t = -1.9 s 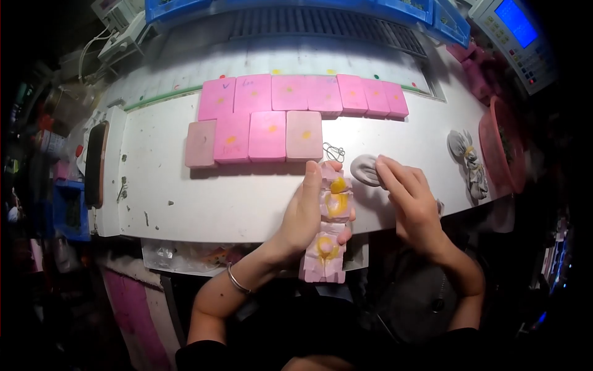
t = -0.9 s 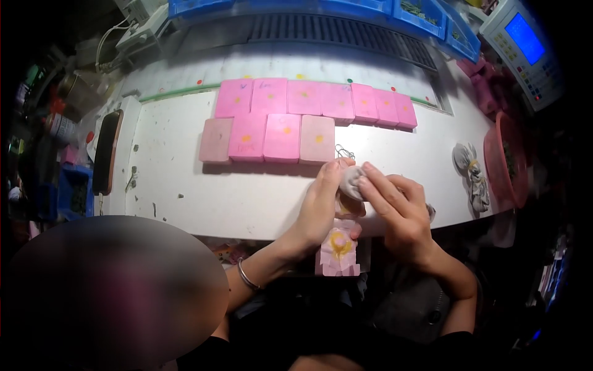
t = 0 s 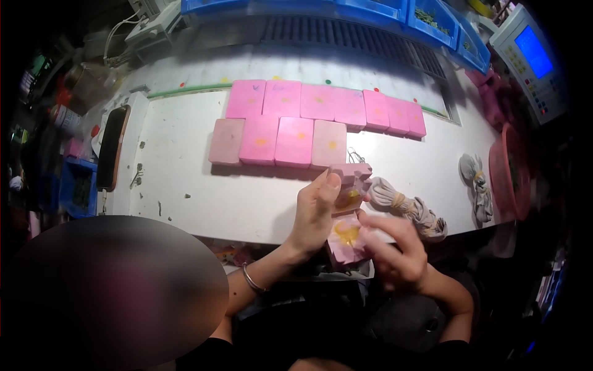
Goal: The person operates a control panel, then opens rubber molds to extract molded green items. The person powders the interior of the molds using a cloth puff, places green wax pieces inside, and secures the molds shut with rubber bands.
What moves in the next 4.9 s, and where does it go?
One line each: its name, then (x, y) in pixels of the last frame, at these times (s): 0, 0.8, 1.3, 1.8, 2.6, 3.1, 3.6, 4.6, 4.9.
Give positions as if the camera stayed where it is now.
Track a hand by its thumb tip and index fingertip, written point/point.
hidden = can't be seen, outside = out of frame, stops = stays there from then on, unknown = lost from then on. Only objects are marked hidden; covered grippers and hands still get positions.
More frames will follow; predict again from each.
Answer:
dusty pink rubber mold: (347, 213) (360, 221) (322, 204) (314, 211) (314, 211) (314, 211) (314, 211) (310, 200) (309, 198)
dark rubber band: (357, 159) (357, 159) (357, 159) (355, 169) (323, 167) (319, 164) (330, 182) (353, 191) (362, 194)
dark rubber band: (352, 154) (352, 154) (352, 154) (352, 154) (354, 160) (336, 169) (332, 181) (351, 191) (360, 194)
left hand: (333, 171)/(361, 175) (369, 255)/(369, 189) (342, 223)/(332, 181) (340, 213)/(324, 170) (323, 169)/(322, 169) (325, 175)/(329, 170) (330, 192)/(328, 191) (328, 230)/(331, 193) (314, 222)/(303, 182)
right hand: (378, 240)/(370, 219) (361, 242)/(367, 202) (360, 160)/(363, 145) (364, 169)/(368, 163) (363, 150)/(368, 150) (340, 172)/(341, 154) (341, 185)/(326, 163) (342, 216)/(348, 193) (355, 214)/(353, 179)

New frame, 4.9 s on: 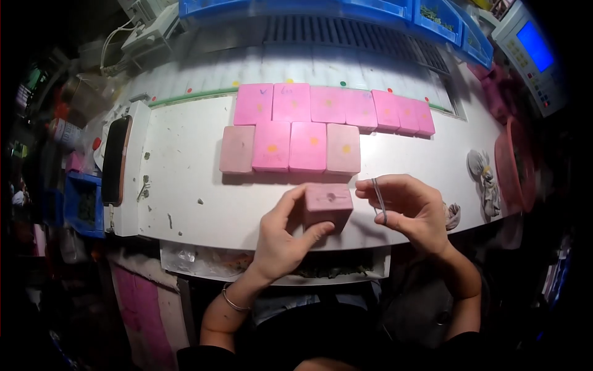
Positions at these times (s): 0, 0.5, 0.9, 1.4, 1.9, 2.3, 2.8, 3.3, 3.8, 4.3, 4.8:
dusty pink rubber mold: (327, 206) (341, 223) (334, 216) (258, 133) (151, 62) hidden hidden hidden hidden hidden hidden
dusty pink rubber mold with yellow dot: (344, 148) (344, 148) (344, 148) (344, 148) (344, 148) (344, 153) (358, 175) (362, 202) (359, 197) (354, 221) (352, 223)
dark rubber band: (381, 199) (355, 213) (349, 212) (266, 112) hidden hidden hidden hidden hidden hidden hidden
dark rubber band: (378, 199) (353, 213) (347, 212) (269, 115) hidden hidden hidden hidden hidden hidden hidden
green wax ring: hidden hidden hidden hidden hidden hidden hidden hidden (359, 179) (365, 194) (366, 198)
left hand: (333, 228)/(319, 189) (347, 240)/(339, 200) (342, 233)/(331, 194) (249, 128)/(269, 141) (155, 65)/(145, 62) (164, 64)/(157, 66) (358, 143)/(373, 161) (357, 168)/(386, 189) (316, 155)/(373, 170) (347, 176)/(374, 195) (353, 178)/(372, 206)
right hand: (374, 219)/(371, 185) (357, 229)/(351, 192) (359, 225)/(357, 201) (353, 182)/(350, 138) (343, 197)/(332, 146) (351, 182)/(345, 125) (357, 208)/(385, 129) (372, 219)/(375, 171) (360, 233)/(372, 227) (377, 189)/(374, 166) (383, 184)/(379, 179)

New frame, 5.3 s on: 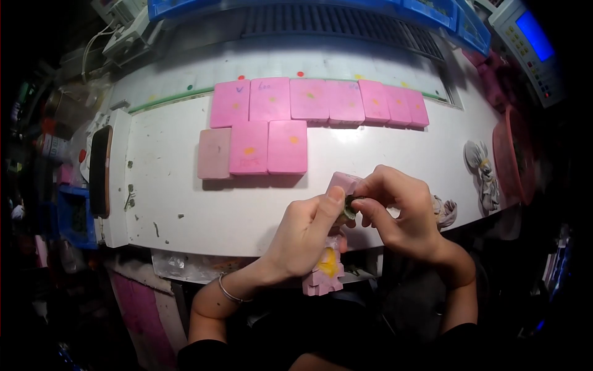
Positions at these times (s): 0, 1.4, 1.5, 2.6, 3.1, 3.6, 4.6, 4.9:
dusty pink rubber mold with yellow dot: (333, 234) (342, 266) (341, 263) (344, 254) (332, 240) (314, 242) (321, 243) (321, 243)
green wax ring: (350, 207) (355, 229) (353, 230) hidden hidden hidden hidden hidden
left hand: (335, 187)/(352, 216) (360, 242)/(363, 217) (357, 240)/(361, 217) (359, 215)/(362, 194) (332, 194)/(337, 186) (307, 194)/(316, 186) stops
right hand: (358, 203)/(363, 196) (376, 241)/(388, 226) (376, 239)/(385, 226) (479, 89)/(474, 85) (464, 302)/(463, 297) outside/(438, 368) outside unknown

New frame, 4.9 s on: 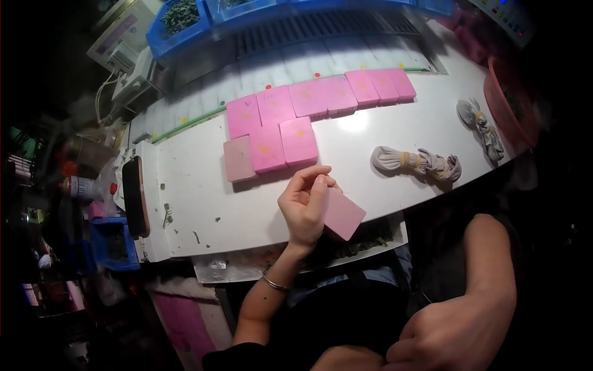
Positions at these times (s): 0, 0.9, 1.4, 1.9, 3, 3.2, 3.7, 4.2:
dusty pink rubber mold with yellow dot: (341, 213) (342, 199) stops
left hand: (320, 176)/(326, 168) (325, 177)/(320, 164) (313, 178)/(318, 166) (306, 179)/(314, 164) (301, 175)/(311, 161) (301, 174)/(310, 161) (298, 178)/(310, 163) (306, 181)/(318, 166)

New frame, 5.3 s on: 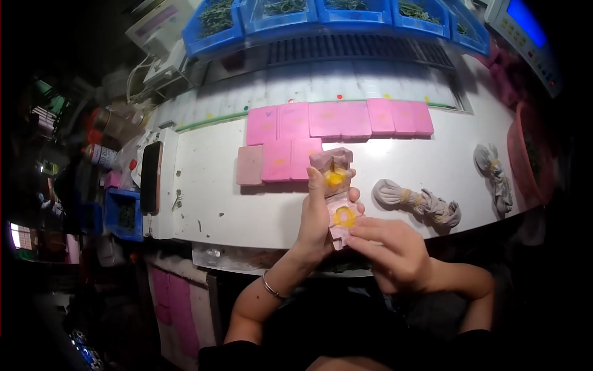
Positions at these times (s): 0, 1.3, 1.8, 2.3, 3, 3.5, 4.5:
dusty pink rubber mold with yellow dot: (337, 198) (389, 185) (393, 178) (391, 171) (396, 180) (391, 188) (388, 196)
gray cloth powder puff: (416, 202) (424, 171) (436, 177) (425, 189) (434, 172) stops
left hand: (300, 167)/(349, 173) (374, 145)/(402, 165) (388, 147)/(398, 154) (381, 146)/(387, 150) (388, 154)/(399, 166) (382, 138)/(403, 157) (388, 142)/(390, 136)
right hand: (380, 253)/(362, 231) (420, 186)/(405, 166) (439, 196)/(422, 166) (425, 209)/(402, 181) (412, 197)/(404, 176) (413, 136)/(407, 125) (427, 170)/(416, 145)

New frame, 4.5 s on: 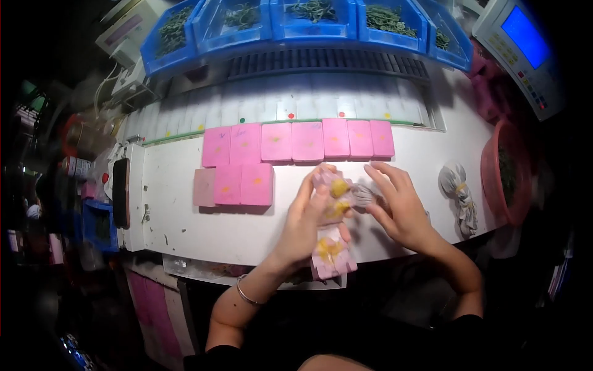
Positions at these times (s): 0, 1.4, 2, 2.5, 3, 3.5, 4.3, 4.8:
dusty pink rubber mold with yellow dot: (333, 225) (326, 207) (343, 213) (326, 214) (278, 215) (231, 236) (240, 248) (248, 231)
left hand: (326, 185)/(337, 169) (315, 183)/(327, 173) (334, 235)/(343, 182) (333, 227)/(336, 188) (265, 209)/(289, 197) (210, 232)/(247, 212) (221, 244)/(255, 223) (223, 217)/(258, 209)
right hand: (377, 202)/(367, 176) (361, 234)/(350, 211) (355, 230)/(355, 188) (332, 231)/(333, 197) outside/(432, 340) unknown

